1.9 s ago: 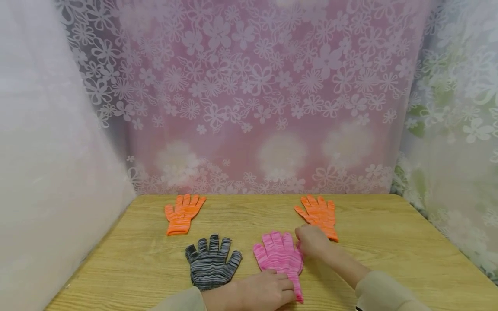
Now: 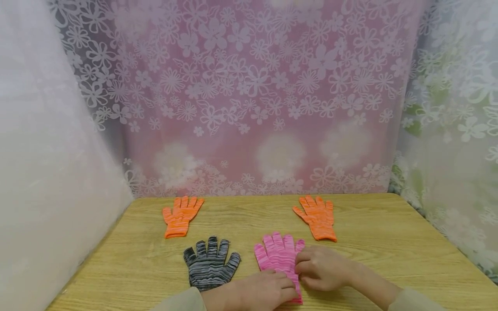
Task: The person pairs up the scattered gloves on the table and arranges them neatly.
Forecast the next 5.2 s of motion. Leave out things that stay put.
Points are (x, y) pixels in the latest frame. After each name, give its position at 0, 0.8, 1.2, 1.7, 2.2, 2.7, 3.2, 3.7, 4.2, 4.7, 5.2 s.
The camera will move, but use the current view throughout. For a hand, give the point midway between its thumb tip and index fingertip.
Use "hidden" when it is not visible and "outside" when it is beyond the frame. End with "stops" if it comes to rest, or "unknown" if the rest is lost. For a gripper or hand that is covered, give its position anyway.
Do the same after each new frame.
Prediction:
right hand: (303, 275) (304, 250) (303, 244) (301, 240) (290, 236) (288, 237) (288, 234) (290, 240) (291, 240) (279, 233) (280, 231)

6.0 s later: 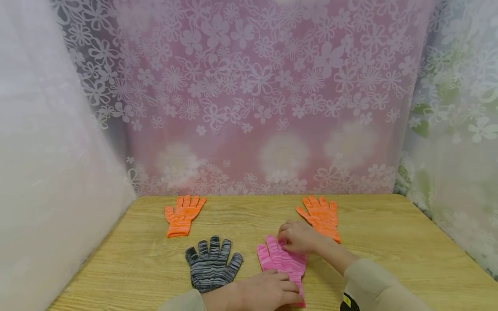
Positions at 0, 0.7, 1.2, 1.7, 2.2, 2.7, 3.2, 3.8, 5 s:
left hand: (303, 308) (303, 307) (303, 307) (303, 307) (303, 308) (302, 308) (298, 306) (271, 255) (271, 248)
right hand: (286, 244) (281, 239) (274, 237) (275, 237) (278, 241) (279, 241) (294, 254) (302, 298) (300, 302)

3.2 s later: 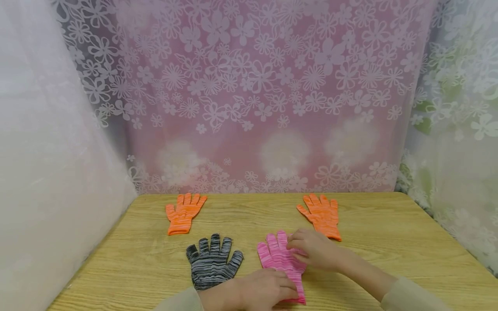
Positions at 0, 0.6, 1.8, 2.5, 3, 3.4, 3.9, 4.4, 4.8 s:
left hand: (299, 304) (272, 253) (272, 246) (268, 246) (286, 284) (292, 303) stops
right hand: (295, 253) (302, 296) (301, 300) (301, 301) (301, 303) (301, 293) (286, 249) (274, 235) (274, 235)

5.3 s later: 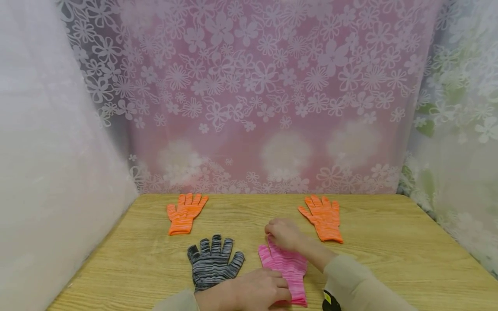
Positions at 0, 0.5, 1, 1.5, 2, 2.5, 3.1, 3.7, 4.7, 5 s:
right hand: (273, 235) (277, 243) (281, 238) (286, 243) (291, 235) (297, 239) (297, 237) (297, 236) (306, 238) (309, 250)

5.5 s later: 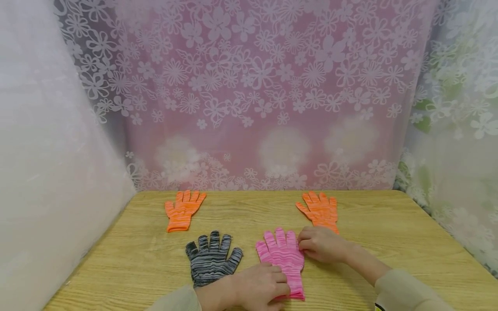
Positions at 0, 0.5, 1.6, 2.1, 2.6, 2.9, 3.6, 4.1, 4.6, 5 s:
right hand: (306, 250) (308, 249) (308, 251) (300, 263) (299, 276) (300, 279) (307, 242) (305, 237) (306, 242) (307, 264)

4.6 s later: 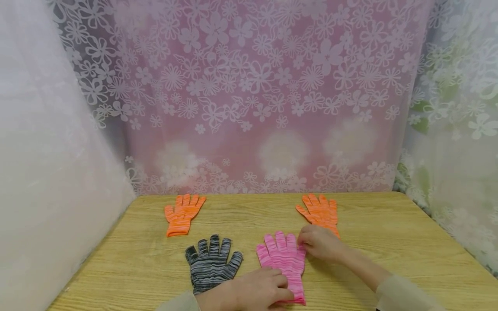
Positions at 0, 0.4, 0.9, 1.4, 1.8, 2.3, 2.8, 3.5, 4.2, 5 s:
right hand: (306, 245) (307, 267) (307, 269) (310, 271) (301, 269) (288, 236) (281, 233) (280, 231) (283, 240) (282, 238)

